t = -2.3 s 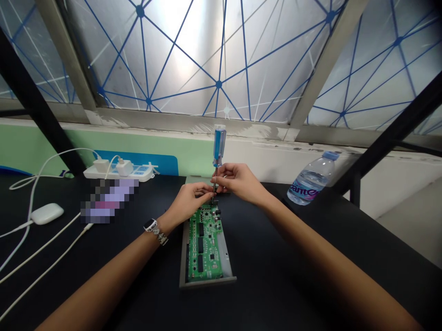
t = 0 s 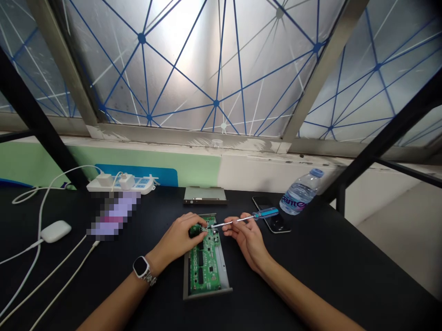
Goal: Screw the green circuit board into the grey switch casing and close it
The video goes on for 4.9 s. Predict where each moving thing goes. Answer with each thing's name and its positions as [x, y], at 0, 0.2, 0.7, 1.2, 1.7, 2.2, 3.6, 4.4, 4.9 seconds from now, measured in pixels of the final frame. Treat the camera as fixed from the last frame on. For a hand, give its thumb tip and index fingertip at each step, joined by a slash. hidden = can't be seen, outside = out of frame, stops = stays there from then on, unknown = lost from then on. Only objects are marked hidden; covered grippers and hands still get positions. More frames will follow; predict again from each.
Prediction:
blue-handled screwdriver: [247, 218] [251, 217] [253, 223] [252, 222] [253, 227] [252, 226] [252, 224] [246, 225] [251, 226]
left hand: [205, 233]/[207, 230] [205, 234]/[206, 230] [207, 234]/[208, 232] [205, 232]/[207, 234] [206, 237]/[207, 240] [205, 236]/[206, 240] [205, 237]/[206, 241] [201, 236]/[202, 240] [202, 232]/[202, 235]
right hand: [234, 219]/[243, 218] [236, 218]/[246, 218] [237, 224]/[248, 223] [235, 224]/[246, 223] [237, 228]/[248, 227] [236, 227]/[247, 227] [234, 225]/[245, 224] stops

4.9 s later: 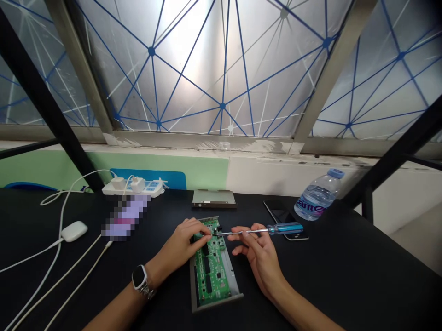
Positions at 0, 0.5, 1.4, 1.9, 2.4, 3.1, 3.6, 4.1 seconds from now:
grey switch casing with green circuit board: [214, 263] [213, 263] [211, 276] stops
small silver screw: hidden hidden hidden hidden [211, 242] [194, 229] hidden hidden
left hand: [210, 236]/[210, 238] [208, 237]/[208, 240] [210, 239]/[211, 238] [213, 242]/[213, 241] [210, 238]/[212, 236] [192, 225]/[194, 224] [170, 226]/[173, 228] [181, 227]/[182, 225]
right hand: [244, 228]/[254, 228] [241, 231]/[251, 229] [249, 234]/[255, 230] [250, 231]/[255, 229] [248, 230]/[254, 229] [252, 226]/[253, 228] [243, 234]/[245, 234] [242, 237]/[245, 236]

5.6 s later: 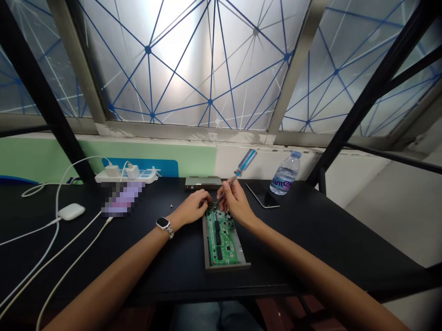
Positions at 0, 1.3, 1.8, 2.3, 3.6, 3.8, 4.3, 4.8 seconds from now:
blue-handled screwdriver: [235, 177] [212, 175] stops
left hand: [205, 202]/[211, 204] [209, 201]/[209, 202] [211, 199]/[215, 198] [211, 199]/[213, 201] [212, 207]/[212, 202] [211, 195]/[216, 191] stops
right hand: [222, 182]/[223, 188] [206, 183]/[202, 181] [207, 183]/[203, 180] [207, 168]/[217, 173] [211, 169]/[212, 176] [213, 169]/[210, 174] [206, 171]/[217, 175] [208, 171]/[211, 175]

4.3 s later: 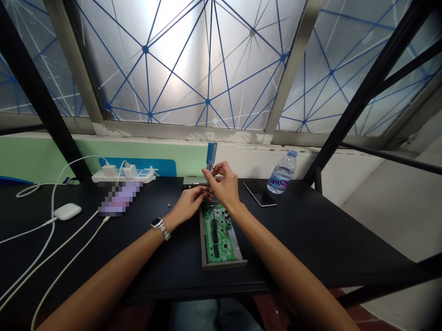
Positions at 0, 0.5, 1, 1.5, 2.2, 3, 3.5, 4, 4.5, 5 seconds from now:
right hand: [204, 170]/[214, 173] [206, 170]/[208, 174] [204, 179]/[209, 180] [205, 180]/[205, 185] [205, 182]/[199, 181] [204, 182]/[204, 183] [202, 185]/[199, 179] [205, 183]/[206, 184] [206, 184]/[202, 182] [202, 183]/[203, 184]

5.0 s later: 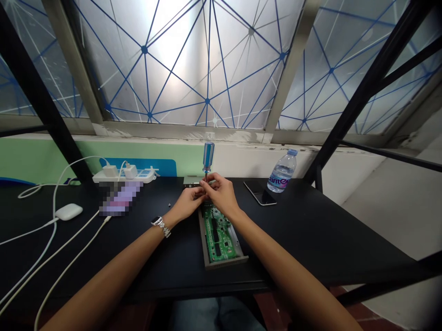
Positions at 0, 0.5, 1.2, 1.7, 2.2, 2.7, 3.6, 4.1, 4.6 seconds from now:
blue-handled screwdriver: [207, 172] [208, 172] [206, 173] [209, 171] [208, 171] [208, 171] [208, 171] [213, 171] [239, 180]
left hand: [213, 197]/[215, 192] [209, 196]/[210, 197] [205, 208]/[203, 208] [208, 194]/[212, 190] [211, 193]/[211, 192] [211, 194]/[213, 192] [210, 195]/[213, 193] [209, 194]/[211, 193] [205, 208]/[203, 203]

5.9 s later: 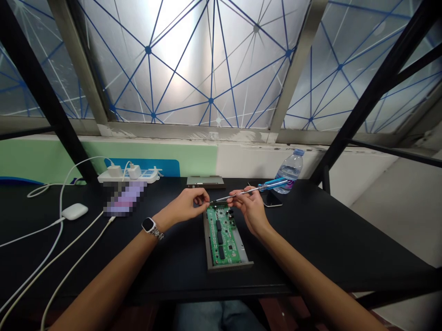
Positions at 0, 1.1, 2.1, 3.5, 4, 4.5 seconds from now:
blue-handled screwdriver: [252, 189] [253, 193] [250, 191] [260, 185] [247, 179] [224, 170]
grey switch casing with green circuit board: [225, 237] [225, 237] [225, 237] [210, 236] [212, 236] [218, 234]
small silver screw: [209, 202] [180, 199] hidden [175, 204] stops
left hand: [208, 205]/[209, 204] [178, 199]/[179, 200] [194, 210]/[200, 200] [213, 202]/[219, 200] [212, 203]/[216, 203] [210, 200]/[215, 200]
right hand: [236, 192]/[248, 190] [236, 192]/[247, 191] [233, 192]/[244, 192] [240, 186]/[249, 187] [230, 185]/[234, 185] [215, 178]/[216, 177]

